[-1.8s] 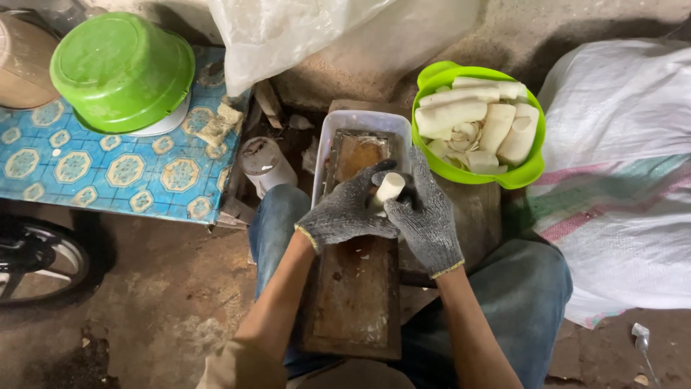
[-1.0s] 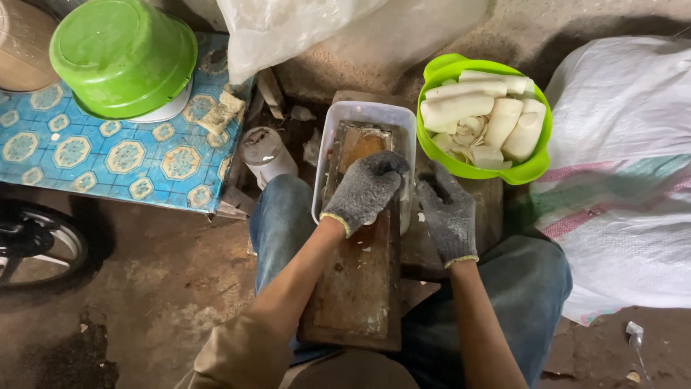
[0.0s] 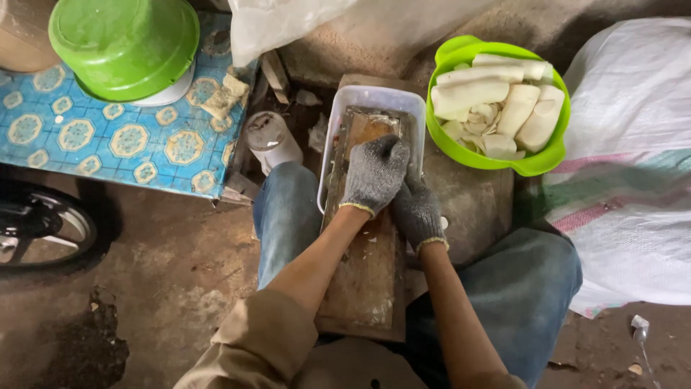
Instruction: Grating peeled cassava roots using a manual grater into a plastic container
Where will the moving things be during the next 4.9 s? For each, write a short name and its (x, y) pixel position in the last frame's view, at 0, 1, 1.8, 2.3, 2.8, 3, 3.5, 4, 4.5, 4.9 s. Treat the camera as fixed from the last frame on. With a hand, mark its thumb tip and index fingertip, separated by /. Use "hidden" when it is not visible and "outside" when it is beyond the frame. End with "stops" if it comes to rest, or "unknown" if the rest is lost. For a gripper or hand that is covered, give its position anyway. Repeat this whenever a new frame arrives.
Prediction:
left hand: (404, 147)/(404, 157) (404, 91)/(406, 99) (406, 109)/(409, 118) (404, 133)/(407, 139) (406, 170)/(411, 178) (402, 189)/(412, 196) (398, 187)/(408, 191) (401, 164)/(407, 169) (400, 140)/(402, 149) (403, 115)/(404, 127)

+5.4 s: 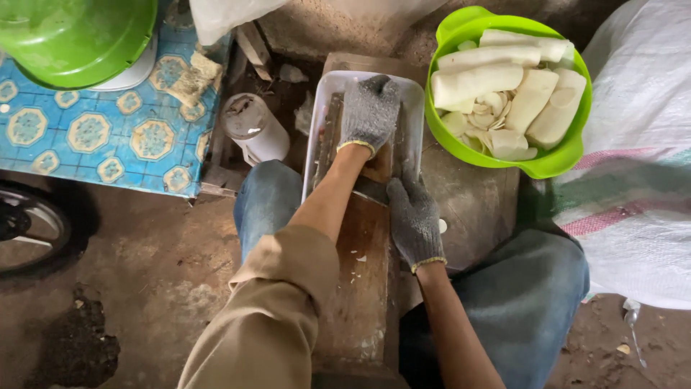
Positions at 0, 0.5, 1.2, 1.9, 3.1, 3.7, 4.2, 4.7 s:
short peeled white cassava piece: hidden (385, 88) (378, 111) (378, 145) hidden hidden hidden hidden
left hand: (393, 86)/(395, 98) (414, 91)/(401, 93) (397, 107)/(396, 108) (399, 146)/(400, 142) (386, 197)/(392, 198) (389, 175)/(392, 173) (389, 154)/(392, 154) (397, 153)/(401, 153)
right hand: (390, 174)/(394, 163) (396, 187)/(402, 165) (385, 180)/(393, 170) (380, 190)/(384, 176) (385, 192)/(386, 188) (387, 197)/(388, 184) (384, 189)/(382, 181) (382, 187)/(388, 183)

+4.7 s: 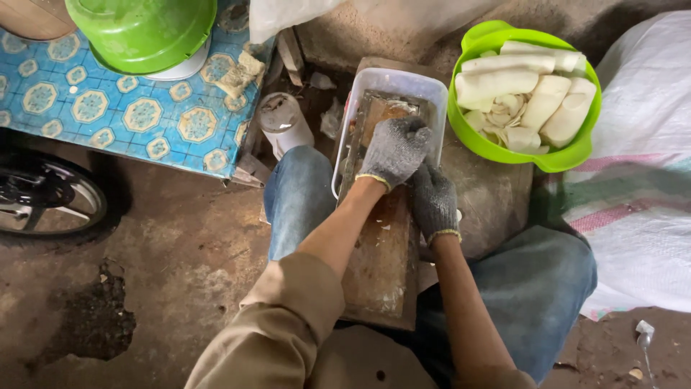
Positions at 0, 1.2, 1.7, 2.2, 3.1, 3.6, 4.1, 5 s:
left hand: (426, 133)/(429, 136) (424, 80)/(424, 87) (431, 81)/(427, 89) (427, 98)/(420, 95) (414, 113)/(420, 114) (418, 130)/(423, 138) (420, 167)/(427, 184) (426, 137)/(429, 148)
right hand: (413, 158)/(415, 162) (403, 151)/(417, 147) (392, 131)/(417, 127) (383, 162)/(413, 133) (401, 166)/(423, 154) (410, 163)/(418, 150) (420, 164)/(417, 161) (414, 166)/(414, 159)

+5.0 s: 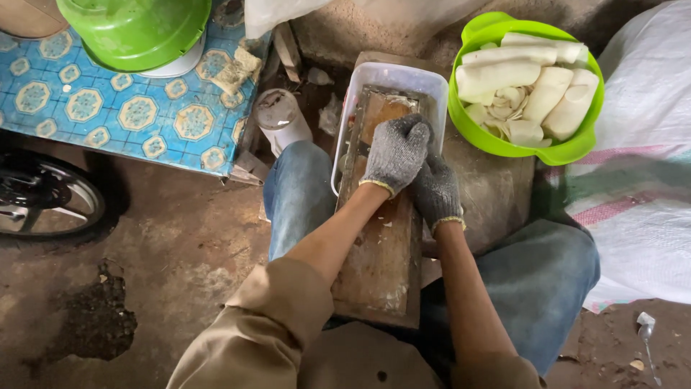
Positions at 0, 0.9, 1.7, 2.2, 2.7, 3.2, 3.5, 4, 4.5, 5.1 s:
left hand: (425, 128)/(429, 140) (424, 94)/(430, 101) (430, 77)/(431, 90) (429, 70)/(431, 79) (430, 72)/(432, 86) (429, 84)/(431, 92) (431, 97)/(431, 107) (431, 112)/(431, 126) (434, 127)/(435, 140) (430, 145)/(432, 161)
right hand: (413, 159)/(414, 152) (416, 152)/(418, 141) (423, 154)/(430, 140) (422, 154)/(429, 142) (420, 156)/(426, 139) (419, 158)/(425, 144) (412, 151)/(420, 140) (416, 155)/(413, 152) stops

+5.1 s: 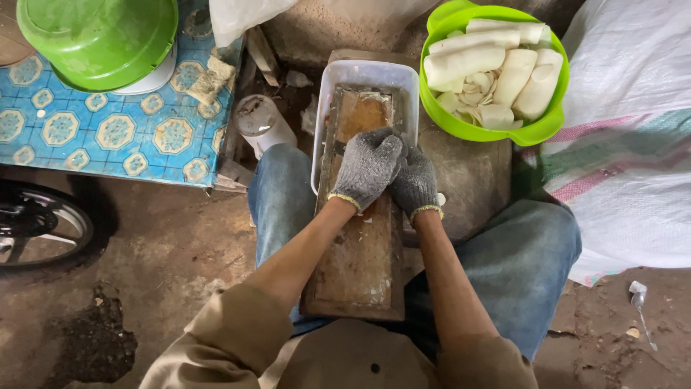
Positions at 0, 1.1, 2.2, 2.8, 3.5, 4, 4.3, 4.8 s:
left hand: (398, 137)/(402, 152) (390, 128)/(397, 143) (392, 75)/(395, 92) (391, 72)/(396, 88) (399, 96)/(402, 106) (395, 115)/(401, 132) (396, 124)/(399, 144) (396, 152)/(405, 167)
right hand: (394, 149)/(393, 144) (393, 144)/(398, 138) (395, 144)/(402, 132) (394, 142)/(402, 130) (395, 139)/(403, 129) (392, 144)/(395, 132) (394, 148)/(396, 136) (395, 145)/(397, 144)

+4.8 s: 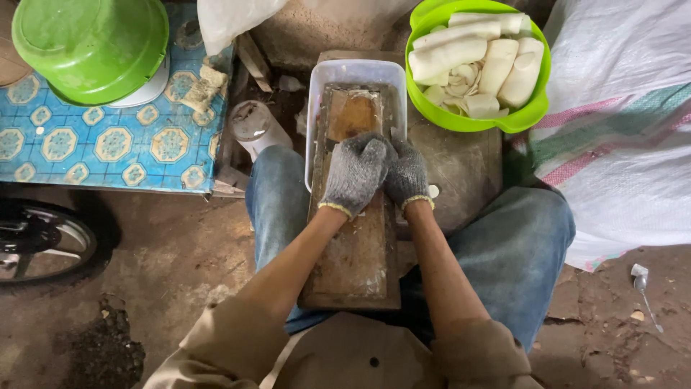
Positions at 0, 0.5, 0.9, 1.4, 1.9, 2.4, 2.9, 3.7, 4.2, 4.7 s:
left hand: (381, 144)/(392, 159) (379, 152)/(394, 159) (380, 137)/(392, 150) (377, 111)/(389, 122) (384, 92)/(388, 97) (380, 78)/(385, 86) (387, 72)/(389, 79) (384, 63)/(389, 70) (385, 65)/(391, 71) (383, 83)/(390, 91)
right hand: (382, 140)/(385, 140) (384, 139)/(387, 139) (387, 138)/(386, 138) (384, 137)/(385, 133) (377, 132)/(384, 129) (385, 143)/(408, 115) (387, 142)/(410, 114) (387, 143)/(410, 112) (389, 147)/(408, 115) (388, 147)/(407, 117)

